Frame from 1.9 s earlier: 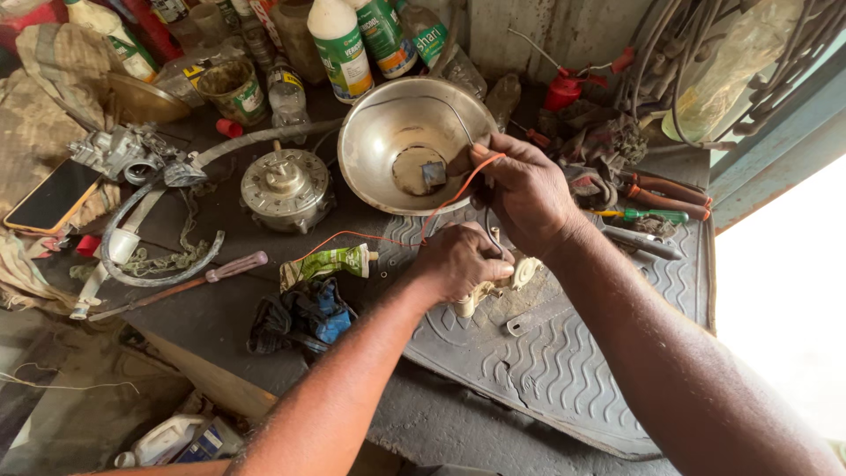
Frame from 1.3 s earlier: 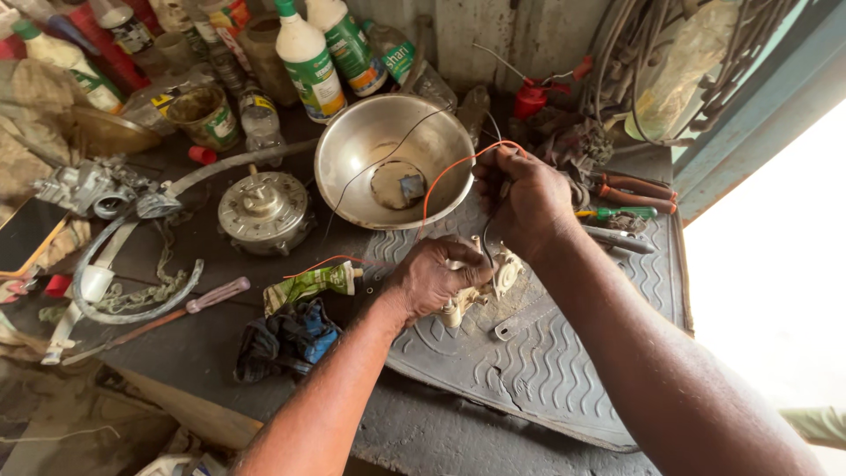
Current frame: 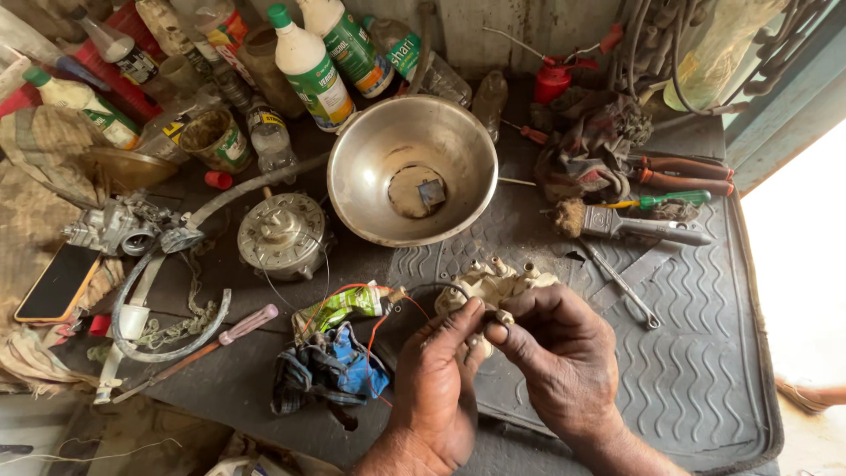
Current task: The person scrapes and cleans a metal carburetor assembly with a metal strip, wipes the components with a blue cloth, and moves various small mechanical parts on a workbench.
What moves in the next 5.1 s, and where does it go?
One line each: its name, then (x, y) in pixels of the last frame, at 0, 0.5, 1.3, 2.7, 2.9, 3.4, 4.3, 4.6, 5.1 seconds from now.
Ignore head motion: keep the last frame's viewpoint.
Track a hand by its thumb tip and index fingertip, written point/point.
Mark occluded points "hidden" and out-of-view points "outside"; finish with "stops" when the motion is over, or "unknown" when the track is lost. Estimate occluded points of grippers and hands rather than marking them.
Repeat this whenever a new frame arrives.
beige metal carburetor assembly: (492, 291) (492, 291) (492, 291) (492, 291) (492, 291) (501, 292) (498, 307) (471, 371) (473, 368)
orange and black wire: (394, 296) (400, 299) (405, 289) (159, 295) (259, 305) (305, 302) stops
left hand: (467, 304)/(476, 293) (470, 309)/(477, 303) (475, 308)/(494, 311) (186, 190)/(182, 195) (285, 232)/(274, 243) (454, 305)/(415, 267) (538, 299)/(455, 250) (528, 354)/(459, 334) (541, 345)/(468, 328)
right hand: (500, 330)/(509, 315) (502, 326)/(513, 317) (534, 326)/(508, 310) (592, 329)/(590, 311) (545, 289)/(562, 244) (557, 291)/(559, 267) (550, 352)/(538, 288) (541, 399)/(514, 334) (558, 393)/(518, 341)

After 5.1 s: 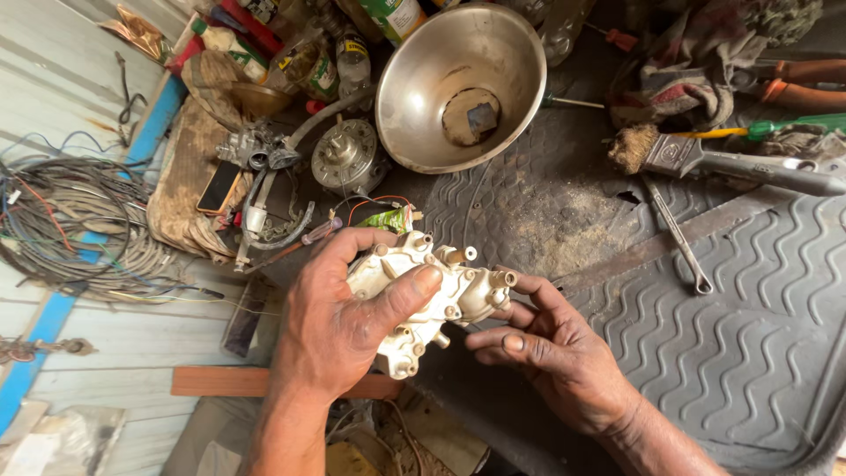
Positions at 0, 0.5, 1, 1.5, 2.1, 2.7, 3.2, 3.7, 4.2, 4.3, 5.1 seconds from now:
beige metal carburetor assembly: (423, 294) (454, 261) (463, 251) (479, 236) (479, 240) (492, 236) (510, 245) (487, 255) (502, 248) (502, 248) (509, 252)
long flat metal strip: (632, 258) (632, 258) (632, 258) (632, 258) (632, 258) (632, 258) (632, 258) (632, 258) (632, 258) (687, 279) (598, 325)
left hand: (431, 274)/(396, 251) (459, 254)/(430, 216) (421, 205)/(434, 208) (423, 205)/(463, 228) (435, 200)/(492, 244) (453, 210)/(505, 225) (467, 216)/(483, 216) (469, 290)/(463, 234) (507, 286)/(472, 233) (507, 279)/(469, 228) (517, 287)/(476, 237)
right hand: (510, 336)/(499, 280) (532, 328)/(513, 258) (556, 299)/(543, 235) (583, 272)/(569, 223) (576, 268)/(575, 223) (596, 317)/(609, 294) (606, 339)/(618, 319) (593, 344)/(598, 328) (601, 356)/(570, 320) (595, 362)/(568, 325) (568, 407)/(544, 401)

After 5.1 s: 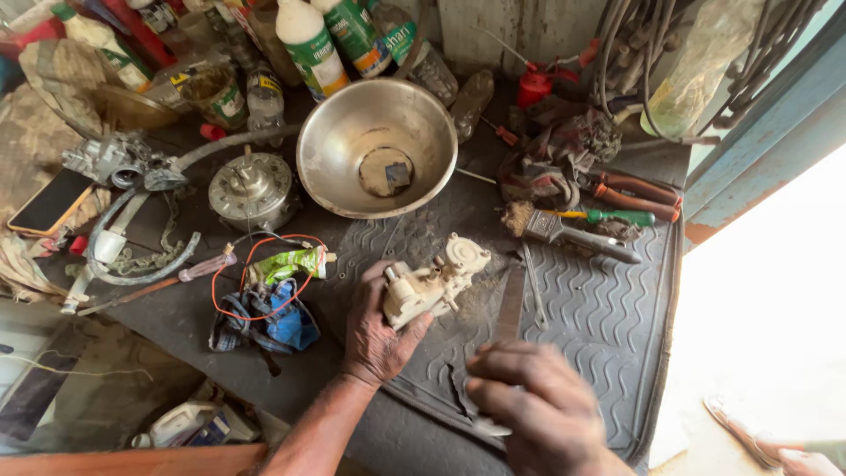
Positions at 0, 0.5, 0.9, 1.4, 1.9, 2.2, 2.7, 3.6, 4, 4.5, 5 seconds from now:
beige metal carburetor assembly: (431, 284) (428, 297) (422, 293) (409, 287) (415, 282) (412, 284) (414, 278) (416, 278) (415, 277) (419, 281) (415, 264)
long flat metal strip: (504, 337) (534, 366) (547, 403) (523, 413) (532, 402) (521, 405) (511, 392) (491, 369) (494, 363) (511, 370) (505, 323)
left hand: (430, 313)/(401, 270) (433, 323)/(400, 287) (415, 329)/(402, 277) (408, 316)/(394, 273) (412, 317)/(400, 280) (404, 316)/(398, 274) (411, 309)/(399, 268) (412, 311)/(403, 269) (413, 312)/(402, 269) (414, 310)/(408, 273) (412, 299)/(407, 262)
right hand: (487, 397)/(474, 392) (445, 314)/(441, 270) (442, 328)/(426, 303) (417, 330)/(407, 308) (435, 316)/(423, 294) (424, 314)/(412, 291) (416, 300)/(405, 283) (401, 303)/(389, 276) (401, 290)/(390, 264) (411, 291)/(391, 258) (413, 264)/(403, 248)

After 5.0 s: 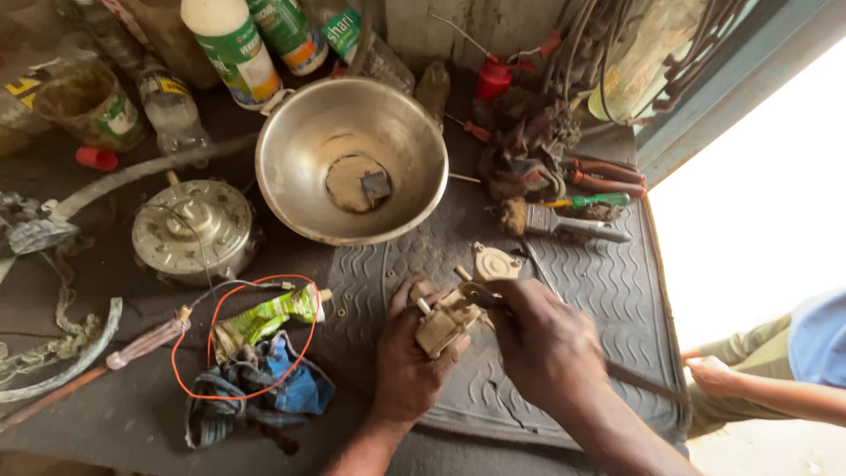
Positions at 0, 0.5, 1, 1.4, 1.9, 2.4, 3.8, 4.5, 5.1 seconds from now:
beige metal carburetor assembly: (460, 304) (484, 285) (491, 276) (492, 279) (494, 274) (487, 272) (492, 270) (493, 278) (491, 271)
long flat metal strip: (579, 349) (636, 355) (644, 357) (674, 347) (669, 351) (670, 370) (645, 354) (662, 379) (652, 379)
left hand: (466, 343)/(450, 303) (485, 314)/(471, 267) (483, 308)/(475, 262) (487, 311)/(476, 268) (485, 320)/(478, 270) (488, 315)/(468, 271) (478, 299)/(467, 260) (480, 306)/(473, 263) (484, 303)/(470, 261)
right hand: (491, 310)/(479, 294) (531, 289)/(529, 277) (536, 292)/(521, 262) (541, 294)/(514, 273) (537, 302)/(517, 282) (527, 306)/(518, 290) (524, 310)/(507, 287) (526, 315)/(513, 298) (527, 304)/(519, 290)

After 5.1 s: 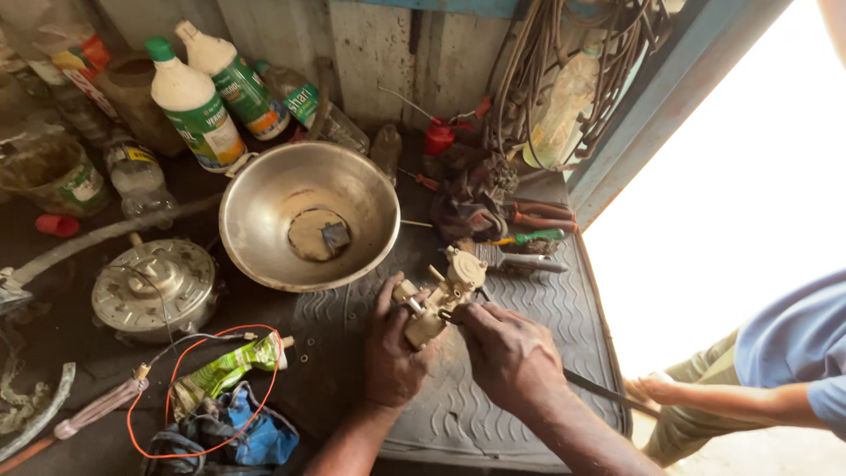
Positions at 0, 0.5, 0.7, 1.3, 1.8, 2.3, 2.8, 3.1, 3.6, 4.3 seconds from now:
long flat metal strip: (582, 382) (576, 352) (576, 351) (542, 363) (536, 354) (536, 354) (548, 353) (541, 365) (566, 372) (573, 329)
left hand: (437, 331)/(420, 292) (445, 334)/(431, 289) (446, 325)/(428, 287) (438, 323)/(420, 281) (440, 324)/(413, 284) (452, 337)/(413, 281) (429, 313)/(414, 282) (446, 315)/(418, 283) (449, 322)/(423, 285) (449, 326)/(425, 287)
right hand: (471, 326)/(463, 314) (472, 322)/(464, 306) (470, 317)/(458, 305) (467, 371)/(463, 357) (452, 376)/(458, 360) (449, 381)/(463, 364) (468, 375)/(468, 357) (483, 379)/(483, 367) (497, 332)/(490, 313) (493, 317)/(482, 310)

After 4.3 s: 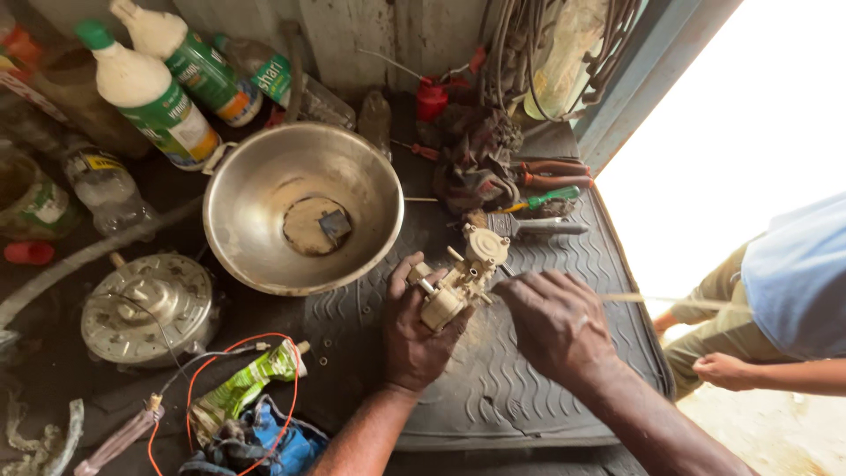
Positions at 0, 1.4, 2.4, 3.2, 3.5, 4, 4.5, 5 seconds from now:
beige metal carburetor assembly: (459, 280) (465, 283) (467, 282) (433, 262) (435, 265) (432, 286) stops
long flat metal strip: (611, 297) (615, 328) (616, 337) (570, 388) (576, 378) (576, 380) (605, 399) (586, 351)
left hand: (471, 306)/(439, 267) (475, 313)/(450, 271) (476, 309)/(449, 268) (433, 263)/(422, 254) (401, 279)/(407, 267) (441, 350)/(368, 278) (465, 339)/(397, 271) (464, 338)/(404, 274)
right hand: (519, 292)/(506, 285) (497, 298)/(484, 287) (505, 291)/(499, 280) (469, 434)/(474, 413) (474, 425)/(477, 406) (524, 405)/(521, 375) (501, 360)/(469, 319) (504, 324)/(476, 293)

